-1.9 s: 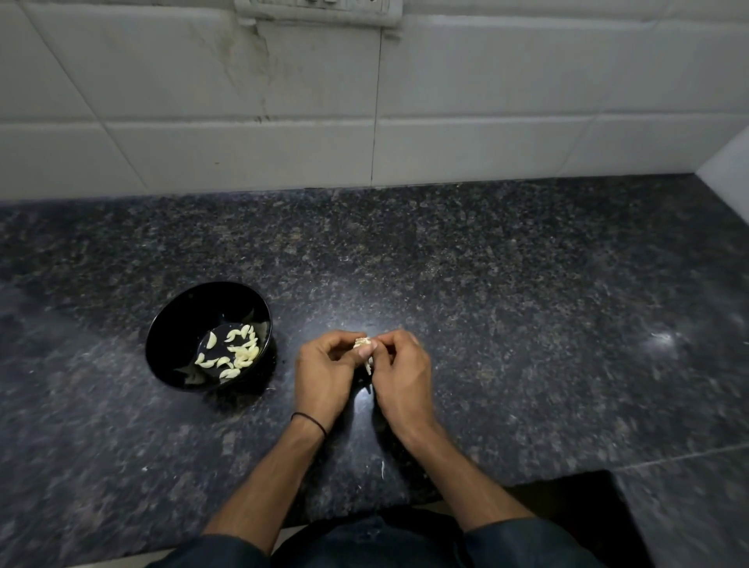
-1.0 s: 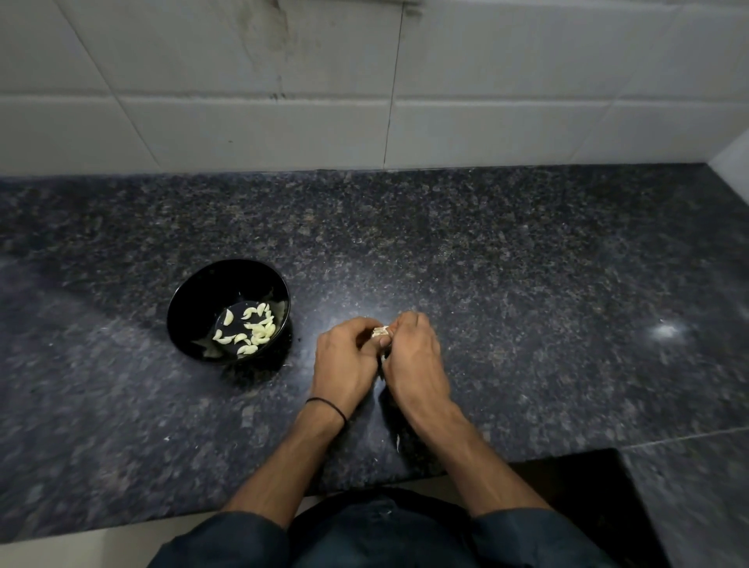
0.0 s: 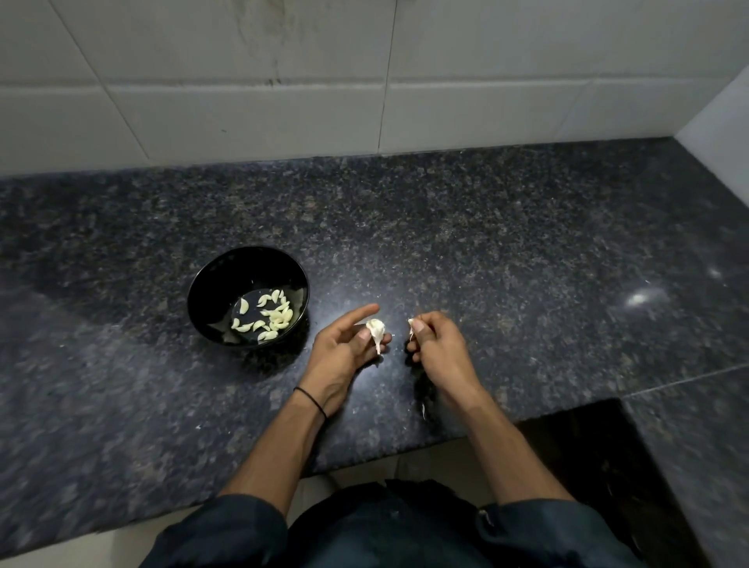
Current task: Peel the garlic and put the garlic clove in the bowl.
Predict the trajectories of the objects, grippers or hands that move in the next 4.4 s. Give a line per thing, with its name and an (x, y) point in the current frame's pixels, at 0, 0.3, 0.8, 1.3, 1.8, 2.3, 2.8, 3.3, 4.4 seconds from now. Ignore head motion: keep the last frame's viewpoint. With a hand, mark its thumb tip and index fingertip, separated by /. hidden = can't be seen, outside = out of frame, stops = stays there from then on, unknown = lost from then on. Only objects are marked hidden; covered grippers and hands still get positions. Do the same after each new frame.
partial garlic bulb with stem: (376, 330) (373, 330) (377, 311) (378, 319) stops
small garlic clove: (411, 324) (410, 335) (418, 317) (419, 327) (410, 340) (412, 346) (409, 343) (415, 343) (411, 348)
left hand: (368, 336)/(377, 313) (366, 329)/(377, 317) (370, 319)/(377, 299) (350, 340)/(349, 319) (411, 349)/(410, 340) (401, 343)/(407, 352) (400, 336)/(402, 332) (413, 351)/(416, 339) (402, 347)/(410, 342)
right hand: (418, 321)/(411, 330) (415, 334)/(410, 340) (422, 317)/(413, 314) (421, 330)/(420, 329) (419, 340)/(418, 341) (420, 341)/(413, 346) (420, 343)/(412, 346) (424, 337)/(418, 343) (418, 342)/(414, 348)

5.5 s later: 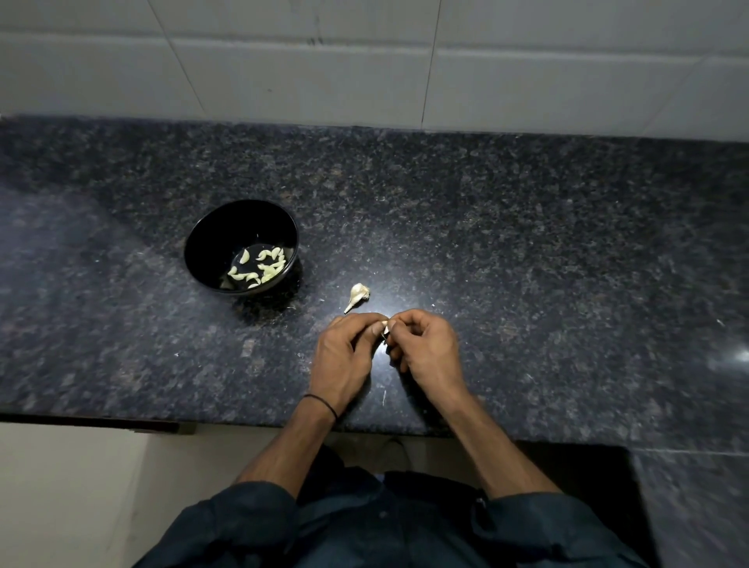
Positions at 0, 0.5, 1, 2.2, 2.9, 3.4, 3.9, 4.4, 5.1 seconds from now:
left hand: (378, 326)/(387, 321) (373, 318)/(382, 307) (377, 322)/(387, 311) (379, 320)/(385, 332) (378, 321)/(384, 331) (379, 318)/(384, 332) (377, 319)/(381, 328) (383, 327)/(388, 325) (384, 322)/(388, 322)
right hand: (392, 323)/(389, 332) (399, 322)/(392, 331) (399, 318)/(398, 312) (398, 319)/(394, 322) (401, 317)/(398, 326) (391, 317)/(392, 324) (398, 317)/(392, 319) (404, 317)/(399, 312) (404, 316)/(399, 314)

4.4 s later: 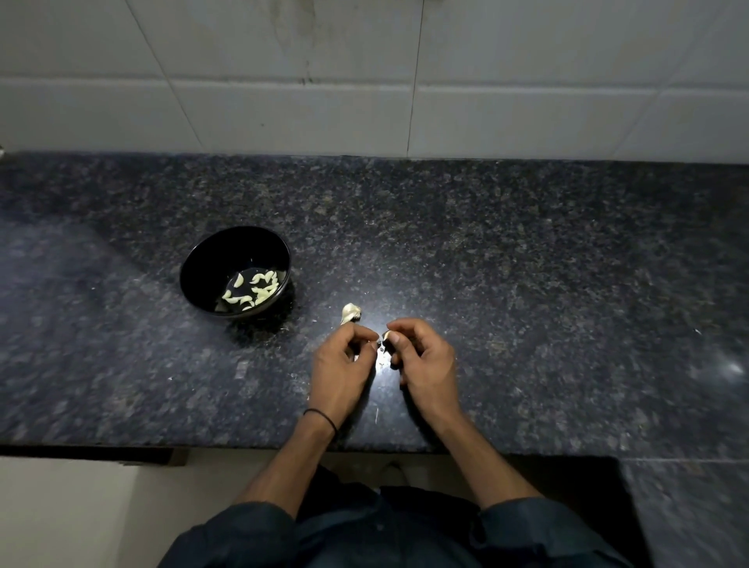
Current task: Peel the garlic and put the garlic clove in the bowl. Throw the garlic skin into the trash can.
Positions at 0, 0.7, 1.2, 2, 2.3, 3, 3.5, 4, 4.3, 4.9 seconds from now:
small garlic clove: (385, 336) (384, 339) (382, 335) (372, 332) (336, 334) (332, 344) stops
papery garlic skin: (382, 347) hidden hidden (377, 343) (377, 343) hidden hidden (378, 359) (399, 383) outside
left hand: (375, 345)/(379, 343) (375, 340)/(379, 340) (373, 338)/(379, 344) (368, 335)/(367, 335) (335, 340)/(334, 338) (315, 360)/(322, 344) (311, 364)/(319, 346) (301, 345)/(315, 336) (322, 352)/(338, 352) outside
right hand: (395, 334)/(389, 329) (394, 333)/(389, 332) (389, 335)/(383, 330) (400, 328)/(399, 331) (411, 328)/(406, 312) (361, 362)/(361, 351) (383, 371)/(375, 367) (388, 357)/(377, 353) (408, 381)/(408, 371) outside

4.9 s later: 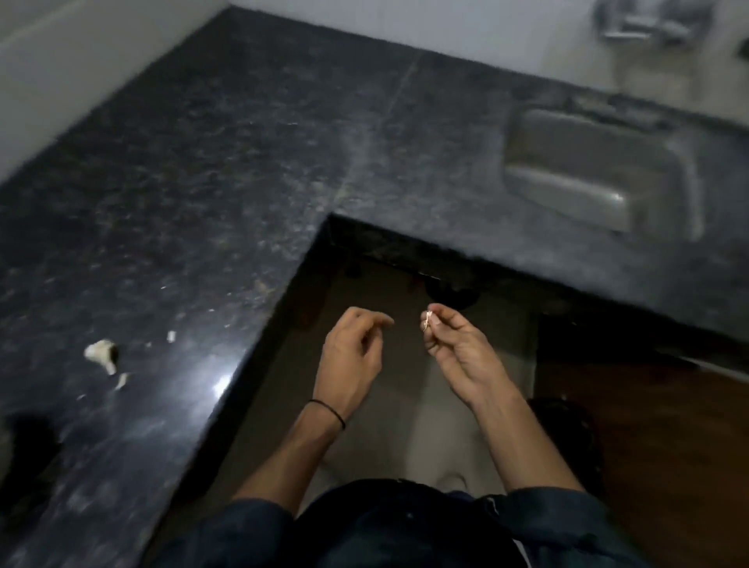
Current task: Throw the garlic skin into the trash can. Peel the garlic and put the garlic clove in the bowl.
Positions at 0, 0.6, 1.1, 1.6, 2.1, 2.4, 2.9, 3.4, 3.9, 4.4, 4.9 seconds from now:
small garlic clove: (122, 381) (122, 381) (122, 381) (122, 381) (122, 381) (122, 381) (122, 381) (122, 381) (122, 381) (52, 400) outside
papery garlic skin: (428, 319) (639, 458) (563, 457) hidden hidden hidden hidden hidden hidden hidden hidden
left hand: (375, 331)/(390, 324) (580, 414)/(595, 423) (527, 429)/(534, 435) (521, 423)/(527, 429) (530, 422)/(536, 423) (538, 411)/(550, 413) (471, 354)/(482, 341) (238, 404)/(244, 385) (127, 421)/(130, 396) (117, 382)/(111, 380) outside
right hand: (426, 323)/(427, 309) (635, 463)/(640, 453) (561, 467)/(563, 457) (555, 457)/(551, 450) (558, 464)/(554, 448) (574, 448)/(570, 435) (519, 361)/(515, 354) (315, 368)/(299, 355) (179, 342)/(164, 337) (124, 327)/(109, 329) (125, 334)/(109, 336)

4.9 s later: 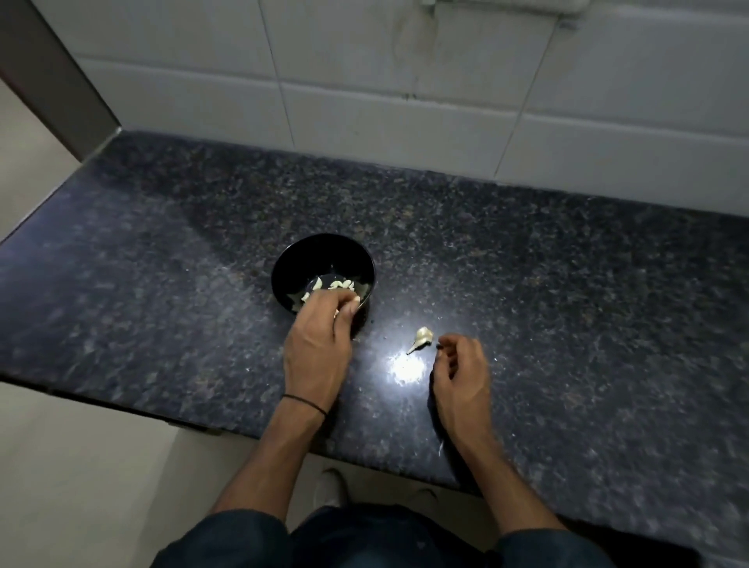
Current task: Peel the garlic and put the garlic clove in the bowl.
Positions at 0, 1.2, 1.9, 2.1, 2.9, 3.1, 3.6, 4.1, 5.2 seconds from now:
partial garlic bulb with stem: (423, 337) (423, 338) (425, 337) (422, 340) (441, 350) (444, 350) (445, 352) (435, 341) (450, 354)
left hand: (346, 303)/(350, 300) (401, 353)/(409, 341) (422, 335)/(424, 328) (426, 342)/(422, 336) (441, 352)/(442, 349) (444, 352)/(446, 349) (447, 352)/(448, 348) (438, 348)/(435, 339) (452, 351)/(449, 347)
right hand: (444, 353)/(439, 342) (433, 340)/(429, 333) (440, 336)/(434, 332) (437, 338)/(432, 336) (448, 348)/(438, 349) (449, 348)/(440, 349) (451, 345)/(444, 346) (446, 341)/(440, 338) (464, 339)/(450, 357)

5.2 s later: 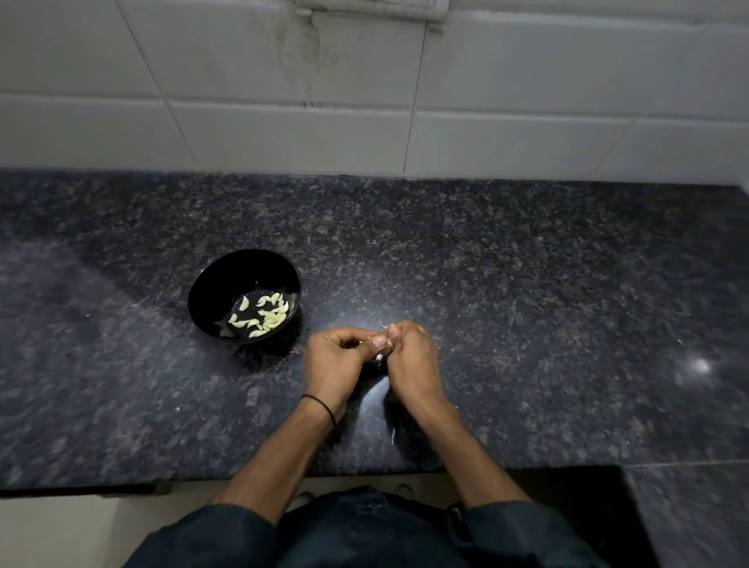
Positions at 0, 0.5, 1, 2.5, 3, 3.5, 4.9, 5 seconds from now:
partial garlic bulb with stem: (385, 344) (372, 336) (375, 329) (384, 334) stops
small garlic clove: hidden (408, 331) (406, 334) (416, 361) (423, 358) (423, 358) (425, 354) (427, 353)
left hand: (386, 342)/(383, 338) (367, 331)/(367, 333) (362, 315)/(361, 322) (409, 361)/(417, 353) (419, 360)/(420, 354) (416, 360)/(422, 357) (419, 356)/(422, 348) (422, 356)/(426, 348)
right hand: (396, 328)/(386, 348) (416, 325)/(403, 336) (412, 333)/(402, 341) (420, 366)/(415, 368) (426, 366)/(428, 371) (431, 363)/(428, 371) (431, 358)/(429, 363) (432, 357)/(430, 365)

